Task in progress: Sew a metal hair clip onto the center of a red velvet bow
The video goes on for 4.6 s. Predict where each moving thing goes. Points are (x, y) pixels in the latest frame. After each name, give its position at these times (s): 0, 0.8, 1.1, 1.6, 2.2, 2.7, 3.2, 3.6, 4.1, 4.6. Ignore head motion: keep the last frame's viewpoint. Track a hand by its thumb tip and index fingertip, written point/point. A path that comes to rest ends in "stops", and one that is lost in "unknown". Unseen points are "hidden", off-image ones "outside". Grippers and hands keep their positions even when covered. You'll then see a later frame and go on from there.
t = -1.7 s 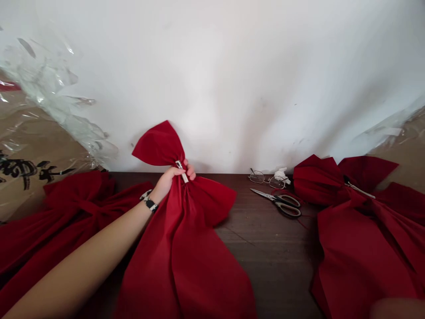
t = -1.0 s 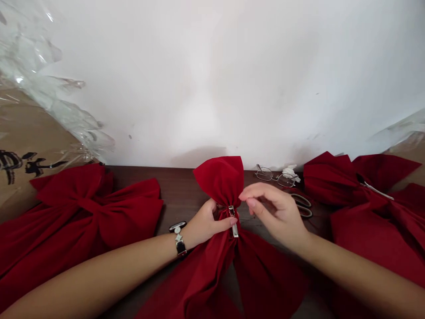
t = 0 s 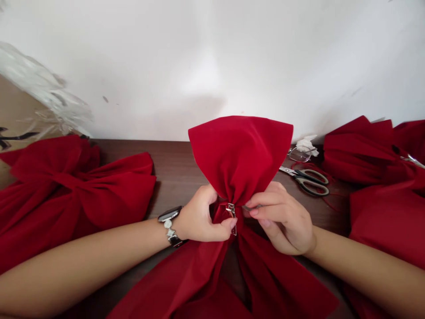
sewing needle with red thread: (244, 207) (250, 200) (248, 200) (242, 203) (243, 200) hidden hidden hidden hidden (247, 196)
left hand: (236, 219)/(241, 202) (233, 212)/(246, 194) (242, 218)/(244, 202) (242, 206)/(238, 203) (237, 210)/(236, 204) (240, 212)/(243, 193) (235, 192)/(236, 194) (235, 189)/(243, 200) (244, 202)/(243, 201) (245, 208)/(247, 197)
right hand: (262, 216)/(254, 219) (263, 202)/(254, 205) (259, 204)/(251, 205) (257, 208)/(249, 211) (257, 204)/(251, 207) (257, 216)/(249, 221) (256, 222)/(244, 227) (248, 246)/(237, 253) (260, 208)/(251, 212) (258, 195)/(250, 198)

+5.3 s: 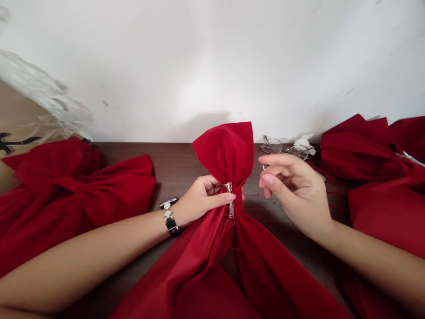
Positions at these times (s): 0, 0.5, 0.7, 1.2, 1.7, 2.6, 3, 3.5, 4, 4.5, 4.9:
red velvet bow with metal hair clip: (230, 212) (229, 212) (230, 213) (232, 216) (233, 216) (233, 219) stops
sewing needle with red thread: (264, 169) (247, 197) (245, 204) (241, 204) (241, 205) (241, 209) (241, 211) (240, 214) hidden hidden hidden
left hand: (239, 197)/(240, 190) (240, 199)/(238, 194) (240, 205)/(237, 191) (240, 212)/(233, 194) (241, 213)/(234, 193) (242, 218)/(233, 187) (242, 220)/(233, 191) (243, 220)/(235, 187) (242, 218)/(237, 188) (243, 220)/(239, 189) (242, 217)/(240, 190)
right hand: (263, 177)/(261, 167) (247, 216)/(243, 200) (245, 227)/(244, 216) (245, 233)/(245, 223) (244, 233)/(244, 225) (242, 240)/(242, 232) (242, 241)/(242, 232) (239, 240)/(239, 232) (244, 234)/(238, 232) (244, 234)/(240, 233) (245, 224)/(246, 222)

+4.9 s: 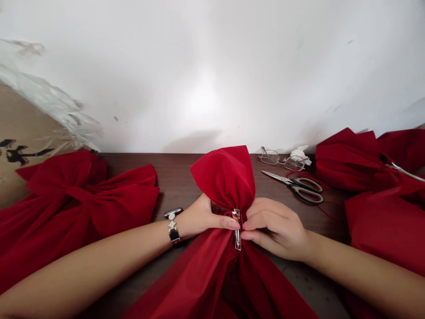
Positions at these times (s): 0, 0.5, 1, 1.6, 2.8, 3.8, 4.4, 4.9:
red velvet bow with metal hair clip: (234, 230) (228, 220) (228, 223) (236, 227) (235, 228) (234, 228) (234, 229) (232, 223)
left hand: (243, 226)/(240, 200) (235, 208)/(241, 203) (238, 208)/(241, 200) (244, 220)/(252, 211) (242, 220)/(247, 202) (246, 225)/(244, 203) (246, 223)/(246, 200) (240, 214)/(240, 197)
right hand: (246, 233)/(246, 231) (255, 199)/(250, 198) (252, 199)/(248, 201) (247, 209)/(249, 202) (251, 209)/(260, 206) (251, 211)/(251, 195) (246, 209)/(256, 207) (274, 158)/(274, 167)

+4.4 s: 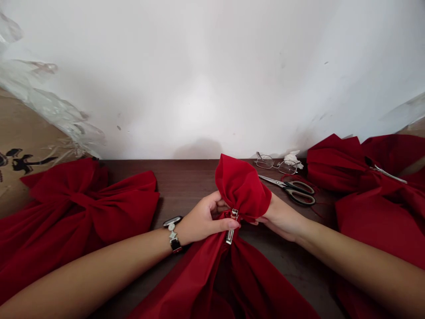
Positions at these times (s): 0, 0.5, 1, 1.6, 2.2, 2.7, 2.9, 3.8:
red velvet bow with metal hair clip: (231, 230) (229, 225) (226, 221) (225, 222) (224, 223) (224, 216) (226, 213) (218, 208)
sewing needle with red thread: hidden (263, 168) (288, 161) (252, 193) (247, 196) (241, 193) (243, 189) hidden
left hand: (241, 224)/(242, 203) (236, 216)/(236, 200) (222, 188)/(232, 196) (228, 201)/(231, 195) (228, 197)/(231, 199) (229, 190)/(231, 187) (234, 195)/(232, 180) (221, 179)/(220, 183)
right hand: (242, 211)/(251, 209) (267, 163)/(267, 171) (284, 164)/(286, 173) (246, 197)/(249, 200) (245, 199)/(246, 201) (237, 196)/(238, 198) (238, 191)/(242, 194) (338, 127)/(349, 131)

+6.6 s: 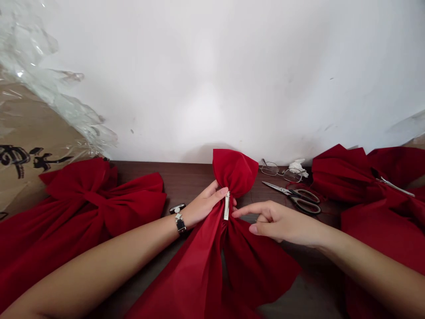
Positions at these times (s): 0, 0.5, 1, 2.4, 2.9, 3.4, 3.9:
red velvet bow with metal hair clip: (224, 214) (222, 211) (219, 208) (221, 208) (225, 213) (225, 214) (216, 205)
sewing needle with red thread: hidden hidden (258, 245) (302, 220) (270, 185) (252, 202) (277, 231)
left hand: (230, 187)/(232, 188) (228, 183)/(228, 188) (223, 179)/(225, 182) (221, 182)/(229, 182) (227, 186)/(234, 184) (227, 186)/(237, 192) (218, 176)/(222, 179)
right hand: (246, 229)/(232, 219) (272, 258)/(261, 262) (254, 267)/(230, 242) (298, 238)/(294, 241) (260, 191)/(257, 186) (252, 207)/(245, 204) (281, 240)/(281, 246)

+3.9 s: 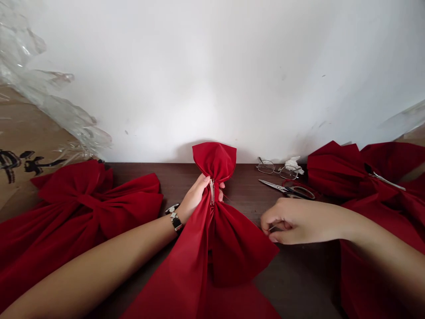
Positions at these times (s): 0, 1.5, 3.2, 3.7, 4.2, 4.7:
red velvet bow with metal hair clip: (212, 205) (223, 216) (223, 214) (227, 216) (225, 217) (229, 225)
sewing needle with red thread: (272, 229) (258, 192) hidden (250, 203) (273, 183) hidden
left hand: (214, 176)/(218, 178) (224, 189)/(232, 189) (224, 188)/(230, 185) (227, 191)/(235, 187) (225, 189)/(233, 186) (234, 204)/(237, 198)
right hand: (276, 237)/(276, 244) (250, 195)/(249, 186) unknown

